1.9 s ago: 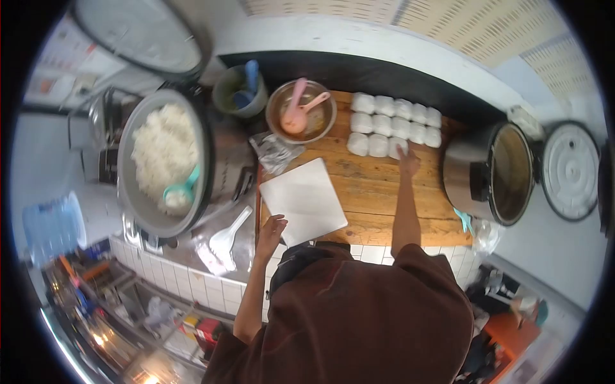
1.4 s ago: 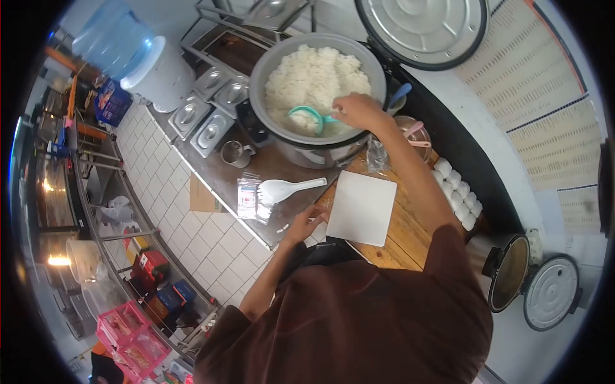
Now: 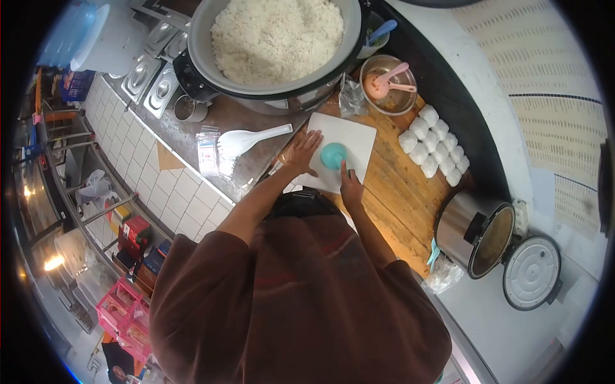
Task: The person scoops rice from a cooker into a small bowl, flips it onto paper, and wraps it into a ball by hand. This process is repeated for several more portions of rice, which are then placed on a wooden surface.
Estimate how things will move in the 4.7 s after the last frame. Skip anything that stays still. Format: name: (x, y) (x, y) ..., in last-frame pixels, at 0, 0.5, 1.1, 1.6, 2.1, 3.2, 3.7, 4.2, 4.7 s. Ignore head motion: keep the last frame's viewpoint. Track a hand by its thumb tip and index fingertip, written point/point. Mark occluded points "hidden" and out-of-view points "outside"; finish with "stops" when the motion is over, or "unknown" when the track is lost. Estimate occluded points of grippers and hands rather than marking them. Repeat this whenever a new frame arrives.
teal rice scoop: (334, 156) (319, 3) (291, 54) (239, 45) (239, 63) (280, 57) stops
left hand: (317, 176)/(322, 135) (183, 85)/(168, 88) (183, 65)/(182, 66) (181, 66)/(181, 65) (180, 67)/(180, 66) (234, 132)/(241, 133) (350, 140)/(349, 133) (350, 143)/(356, 138) (321, 142)/(323, 131)
right hand: (349, 181)/(345, 162) (353, 12)/(352, 3) (310, 45)/(312, 39) (260, 38)/(259, 29) (254, 62)/(267, 62) (372, 98)/(376, 98) (364, 143)/(367, 143) (361, 149)/(369, 148) (367, 149)/(371, 136)

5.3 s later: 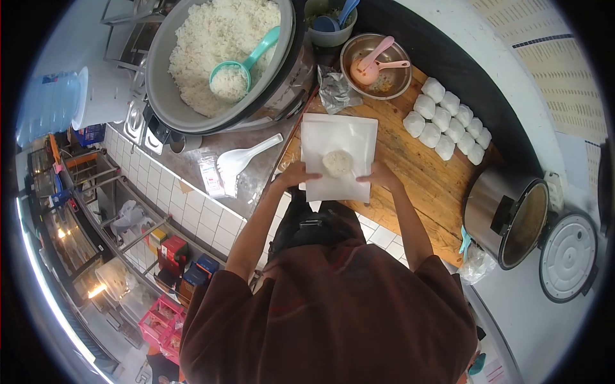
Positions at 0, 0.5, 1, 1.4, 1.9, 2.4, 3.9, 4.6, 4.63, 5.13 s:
white paper wrapper with rice: (337, 161) (335, 165) (333, 173) (330, 173) (335, 169) (337, 162) (333, 182) (364, 202) (367, 199) (458, 181)
left hand: (319, 174)/(312, 169) (318, 141)/(323, 133) (328, 197)/(331, 192) (327, 193)/(330, 187) (327, 170)/(327, 165) (320, 165)/(318, 158) (324, 176)/(323, 166) (371, 220)/(378, 182) (373, 219)/(381, 182) (422, 148)/(420, 152)
right hand: (361, 177)/(364, 164) (355, 141)/(347, 132) (342, 192)/(333, 168) (341, 201)/(336, 170) (345, 175)/(347, 168) (355, 161)/(359, 158) (345, 179)/(345, 170) (377, 174)/(362, 151) (381, 174)/(368, 151) (456, 176)/(456, 178)

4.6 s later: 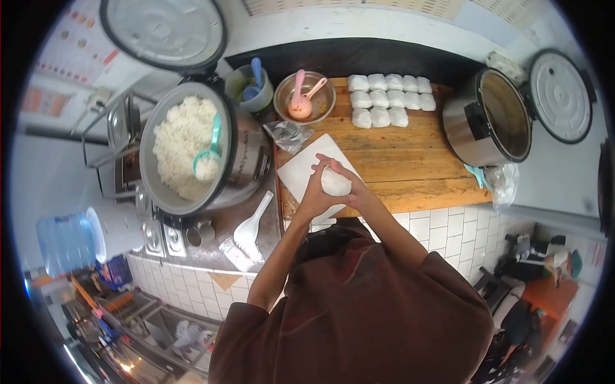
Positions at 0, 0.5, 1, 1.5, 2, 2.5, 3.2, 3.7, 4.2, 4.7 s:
teal rice scoop: (208, 161) (208, 161) (208, 161) (207, 167) (204, 170) (270, 152) (322, 175) (318, 181) (287, 127) (293, 136)
large rice cooker lid: (164, 29) (164, 29) (164, 29) (164, 29) (170, 19) (166, 79) (194, 159) stops
white paper wrapper with rice: (335, 181) (416, 131) (414, 117) hidden hidden hidden (413, 120) stops
white paper wrapper with rice: (307, 169) (307, 169) (307, 169) (307, 169) (307, 169) (307, 169) (307, 169) (307, 169) (307, 169) (320, 185)
left hand: (355, 195)/(340, 165) (362, 126)/(371, 132) (302, 194)/(306, 194) (138, 196)/(143, 170) unknown
right hand: (340, 162)/(325, 156) (416, 129)/(421, 131) (417, 113)/(424, 114) (219, 137)/(213, 135) (213, 155)/(217, 142) (310, 166)/(306, 162) (336, 178)/(330, 165) (345, 185)/(326, 176) (308, 132)/(301, 123) (323, 162)/(323, 158)

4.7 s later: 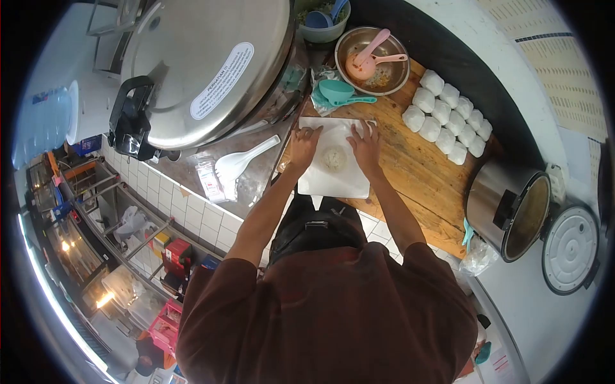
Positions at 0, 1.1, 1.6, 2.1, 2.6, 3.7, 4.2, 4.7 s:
white paper wrapper with rice: (334, 158) (335, 162) (335, 165) (334, 175) (332, 175) (334, 163) (335, 167) (335, 162)
left hand: (318, 138)/(322, 129) (316, 182)/(305, 175) (315, 141)/(317, 130) (323, 195)/(328, 189) (325, 202)/(329, 196) (320, 160)/(317, 155) (316, 179)/(320, 171) (323, 164)/(324, 156)
right hand: (352, 137)/(354, 134) (361, 181)/(366, 163) (362, 138)/(355, 131) (343, 191)/(334, 170) (343, 208)/(337, 174) (352, 161)/(354, 159) (358, 178)/(354, 172) (350, 161)/(347, 155)

